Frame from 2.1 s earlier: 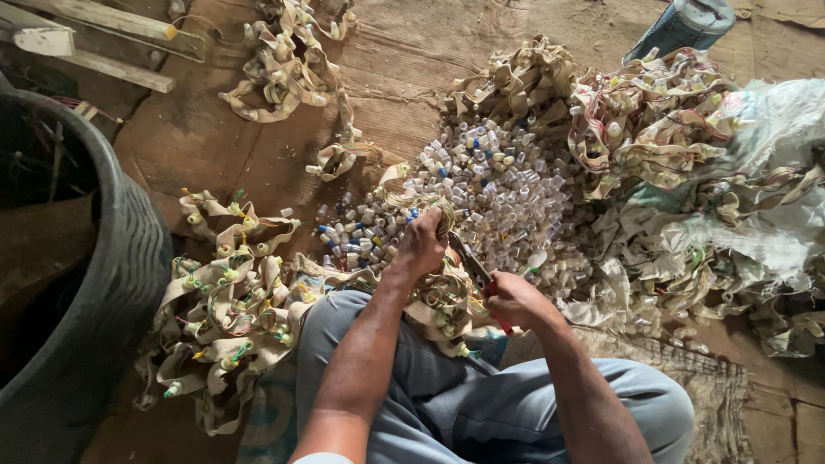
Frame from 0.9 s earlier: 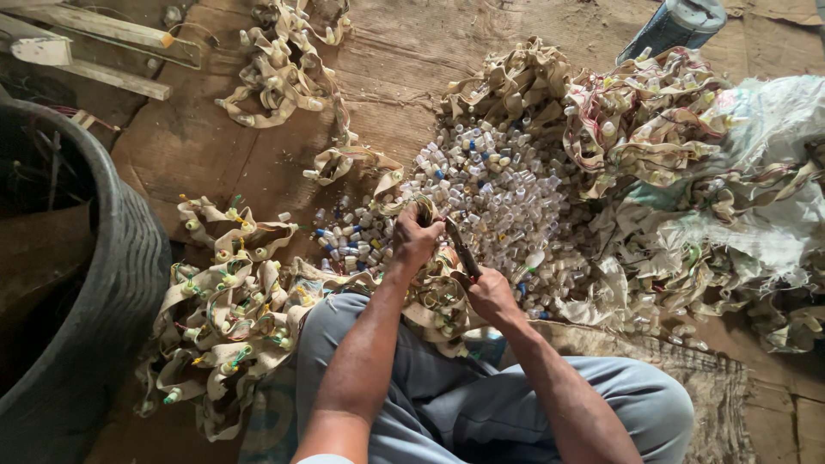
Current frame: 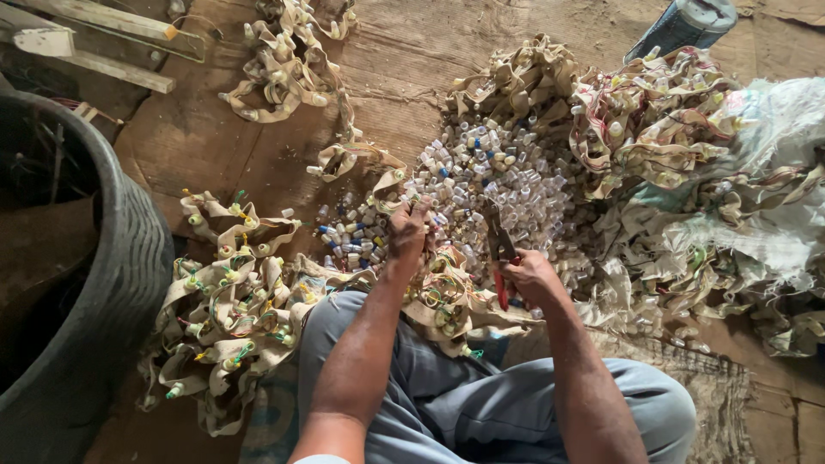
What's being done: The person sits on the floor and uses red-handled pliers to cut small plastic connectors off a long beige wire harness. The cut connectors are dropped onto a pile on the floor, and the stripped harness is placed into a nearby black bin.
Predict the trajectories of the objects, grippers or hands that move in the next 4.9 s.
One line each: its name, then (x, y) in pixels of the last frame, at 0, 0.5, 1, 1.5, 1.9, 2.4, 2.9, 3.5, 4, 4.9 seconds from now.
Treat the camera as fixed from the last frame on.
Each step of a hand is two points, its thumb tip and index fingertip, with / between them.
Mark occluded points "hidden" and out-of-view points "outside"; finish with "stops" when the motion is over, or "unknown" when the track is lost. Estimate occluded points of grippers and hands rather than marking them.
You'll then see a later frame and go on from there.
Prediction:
red-handled pliers: (501, 250) (514, 288) (514, 288) (514, 288) (514, 288) (514, 288) (506, 283) (494, 256) (477, 259) (481, 260)
long beige wire harness: (415, 213) (467, 234) (476, 243) (452, 229) (442, 220) (410, 233) (423, 225) (420, 204) (426, 199) (431, 204)
left hand: (425, 203)/(421, 208) (471, 259)/(470, 256) (468, 237)/(472, 250) (456, 229)/(448, 224) (457, 224)/(452, 221) (434, 236)/(436, 239) (442, 226)/(429, 218) (442, 210)/(431, 206) (443, 213)/(431, 201) (448, 216)/(439, 198)
right hand: (500, 264)/(500, 270) (502, 238)/(496, 227) (490, 241)/(486, 229) (489, 233)/(475, 221) (475, 218)/(468, 213) (503, 252)/(504, 248) (510, 295)/(516, 297) (499, 283)/(493, 281) (486, 295)/(478, 288) (475, 282)/(482, 298)

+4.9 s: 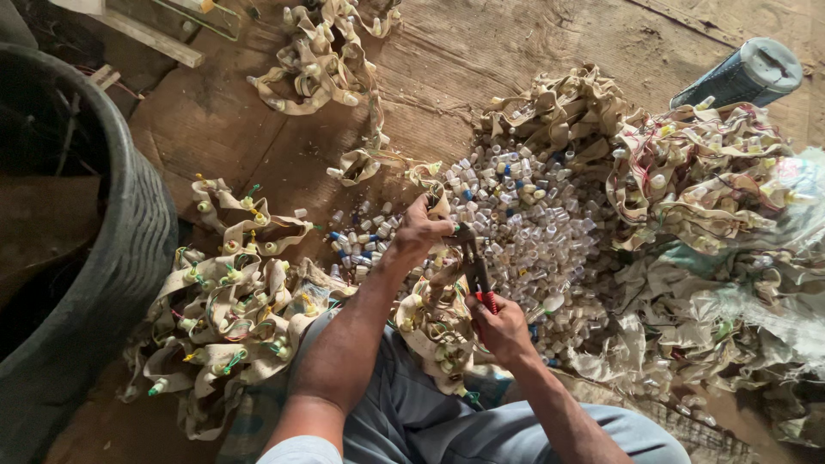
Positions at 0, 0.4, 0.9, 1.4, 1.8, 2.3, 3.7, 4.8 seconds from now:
red-handled pliers: (478, 277) (496, 273) (506, 271) (495, 306) (495, 306) (495, 306) (507, 262) (487, 279)
long beige wire harness: (437, 210) (438, 217) (456, 235) (488, 272) (482, 261) (474, 253) (434, 229) (441, 232)
left hand: (452, 225)/(446, 205) (448, 218)/(452, 219) (456, 244)/(463, 245) (484, 301)/(485, 296) (465, 288)/(468, 285) (477, 266)/(478, 262) (449, 233)/(442, 227) (453, 229)/(451, 227)
right hand: (470, 297)/(474, 314) (491, 294)/(486, 293) (508, 297)/(511, 290) (509, 260)/(496, 253) (500, 272)/(502, 243) (496, 271)/(496, 248) (504, 295)/(495, 295) (483, 298)/(496, 300)

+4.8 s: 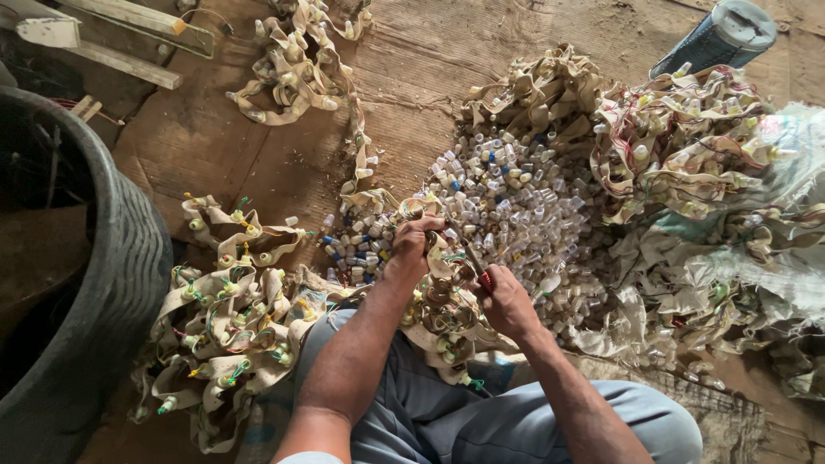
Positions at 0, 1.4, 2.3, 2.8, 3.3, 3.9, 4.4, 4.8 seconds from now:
red-handled pliers: (477, 266) (492, 284) (494, 293) (494, 293) (491, 269) (489, 259) stops
long beige wire harness: (428, 224) (458, 232) (474, 242) (464, 236) (446, 221) (428, 226) (436, 227) (437, 229)
left hand: (439, 220)/(438, 218) (454, 257)/(456, 256) (479, 239)/(477, 247) (470, 236)/(464, 234) (459, 222)/(452, 220) (439, 204)/(437, 212) (444, 209)/(440, 215) (446, 211)/(441, 216)
right hand: (475, 285)/(488, 285) (494, 265)/(515, 245) (493, 243)/(485, 242) (486, 256)/(488, 232) (492, 298)/(503, 299) (487, 286)/(489, 277) (483, 284)/(490, 280) (477, 283)/(495, 269)

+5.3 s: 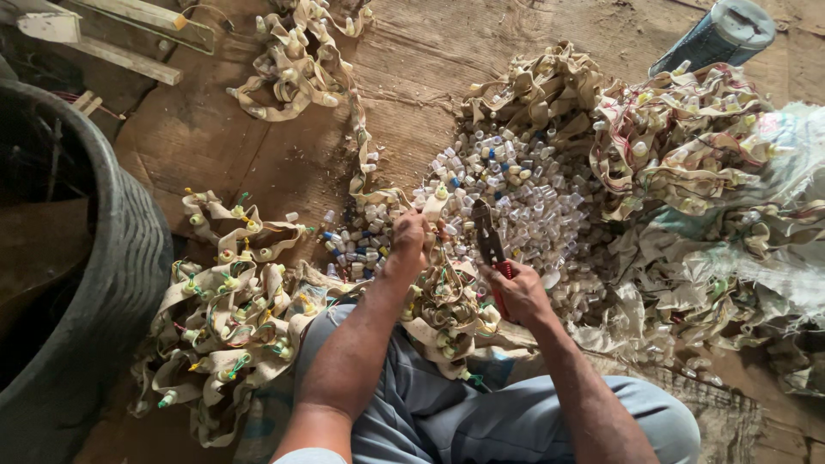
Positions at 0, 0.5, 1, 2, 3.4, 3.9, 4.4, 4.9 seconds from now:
red-handled pliers: (492, 251) (493, 268) (491, 290) (497, 299) (478, 259) (476, 254) (493, 249) (503, 280)
long beige wire harness: (432, 214) (449, 211) (476, 238) (437, 220) (423, 208) (418, 207) (423, 205) (464, 231)
left hand: (431, 223)/(438, 216) (453, 215)/(449, 208) (474, 236)/(477, 254) (465, 233)/(461, 232) (441, 217)/(435, 208) (438, 218)/(434, 212) (445, 219)/(443, 221) (453, 237)/(453, 249)
right hand: (484, 267)/(487, 276) (493, 268)/(501, 263) (498, 239)/(493, 232) (498, 279)/(510, 276) (475, 286)/(478, 288) (471, 275)/(472, 280) (488, 262)/(492, 276) (500, 265)/(505, 260)

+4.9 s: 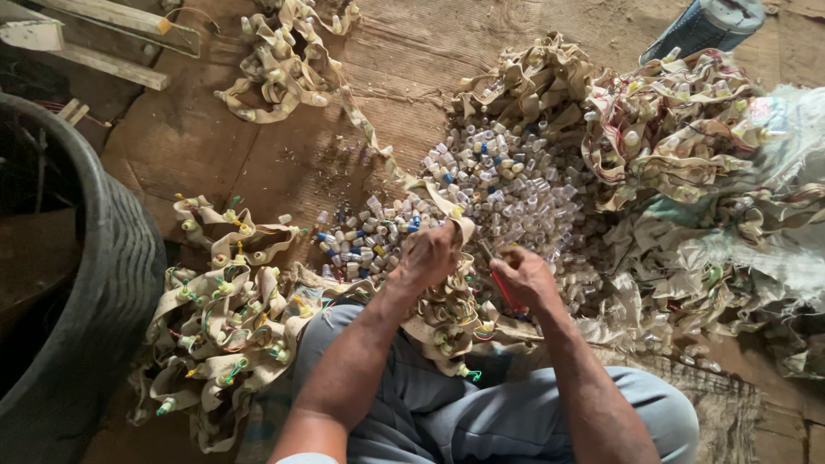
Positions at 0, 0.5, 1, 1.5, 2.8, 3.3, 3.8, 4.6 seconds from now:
red-handled pliers: (500, 276) (492, 301) (492, 303) (492, 305) (476, 252) (477, 254) (474, 255) (493, 270)
long beige wire harness: (460, 228) (468, 237) (462, 237) (435, 220) (428, 199) (425, 200) (423, 202) (449, 223)
left hand: (449, 235)/(449, 246) (481, 242)/(473, 255) (465, 241)/(465, 244) (446, 225)/(448, 223) (445, 212)/(445, 211) (445, 212)/(444, 213) (440, 213)/(442, 210) (455, 237)/(457, 241)
right hand: (496, 261)/(502, 256) (485, 241)/(479, 228) (485, 235)/(477, 233) (494, 274)/(507, 271) (477, 280)/(480, 283) (469, 281)/(484, 281) (465, 272)/(467, 281) (493, 268)/(498, 268)

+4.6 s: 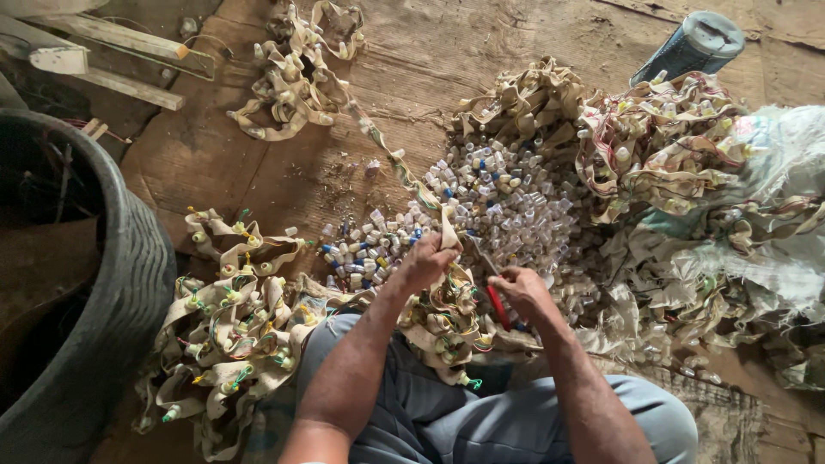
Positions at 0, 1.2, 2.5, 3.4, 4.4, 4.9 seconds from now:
red-handled pliers: (492, 284) hidden (506, 318) stops
long beige wire harness: (449, 237) (460, 269) (456, 272) (454, 268) (446, 241) (490, 274)
left hand: (454, 251)/(456, 255) (463, 265)/(469, 269) (453, 263)/(459, 271) (437, 269)/(447, 260) (436, 234)/(454, 248) (465, 289)/(432, 237)
right hand: (493, 280)/(498, 281) (479, 265)/(477, 270) (524, 239)/(541, 214) (467, 268)/(465, 273) (476, 266)/(465, 256) (542, 239)/(528, 234)

